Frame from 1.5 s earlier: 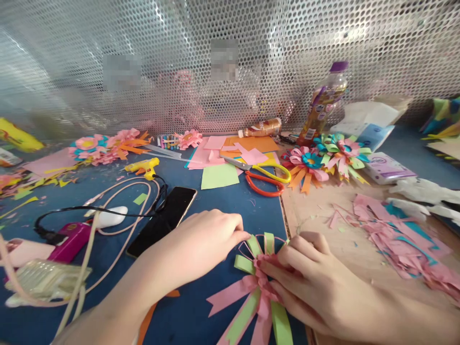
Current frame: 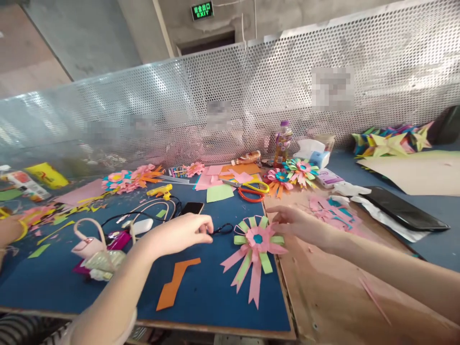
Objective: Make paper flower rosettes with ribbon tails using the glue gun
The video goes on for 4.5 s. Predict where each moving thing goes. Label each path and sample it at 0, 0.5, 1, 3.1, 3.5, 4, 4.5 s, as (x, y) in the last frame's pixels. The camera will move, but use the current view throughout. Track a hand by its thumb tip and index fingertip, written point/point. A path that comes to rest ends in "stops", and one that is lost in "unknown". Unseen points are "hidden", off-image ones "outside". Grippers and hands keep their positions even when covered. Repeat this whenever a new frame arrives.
pink and green paper rosette with ribbon tails: (255, 247) (255, 247) (255, 247) (241, 192) stops
orange paper scrap: (175, 282) (213, 220) hidden hidden hidden hidden hidden
left hand: (213, 240)/(211, 238) (213, 204)/(211, 203) (232, 162)/(233, 165) unknown
right hand: (272, 227)/(264, 213) (267, 216)/(261, 211) (270, 202)/(265, 198) (253, 182)/(252, 168) (246, 187)/(251, 173) (244, 194)/(251, 175) (245, 193)/(254, 172)

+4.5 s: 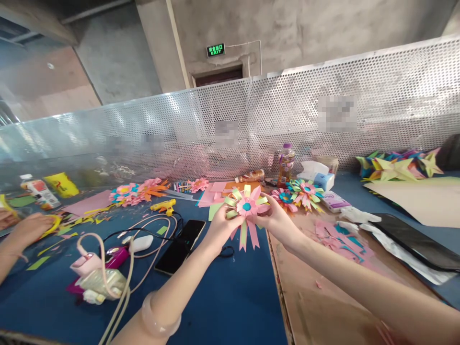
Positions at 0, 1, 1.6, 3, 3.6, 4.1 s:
left hand: (247, 216)/(245, 208) (246, 214)/(239, 202) (247, 213)/(239, 199) (253, 223)/(247, 204) (248, 217)/(247, 207) (243, 214)/(243, 204)
right hand: (249, 215)/(258, 192) (250, 213)/(258, 190) (252, 211)/(257, 192) (257, 201)/(263, 194) (258, 198)/(261, 193) (255, 203)/(257, 200)

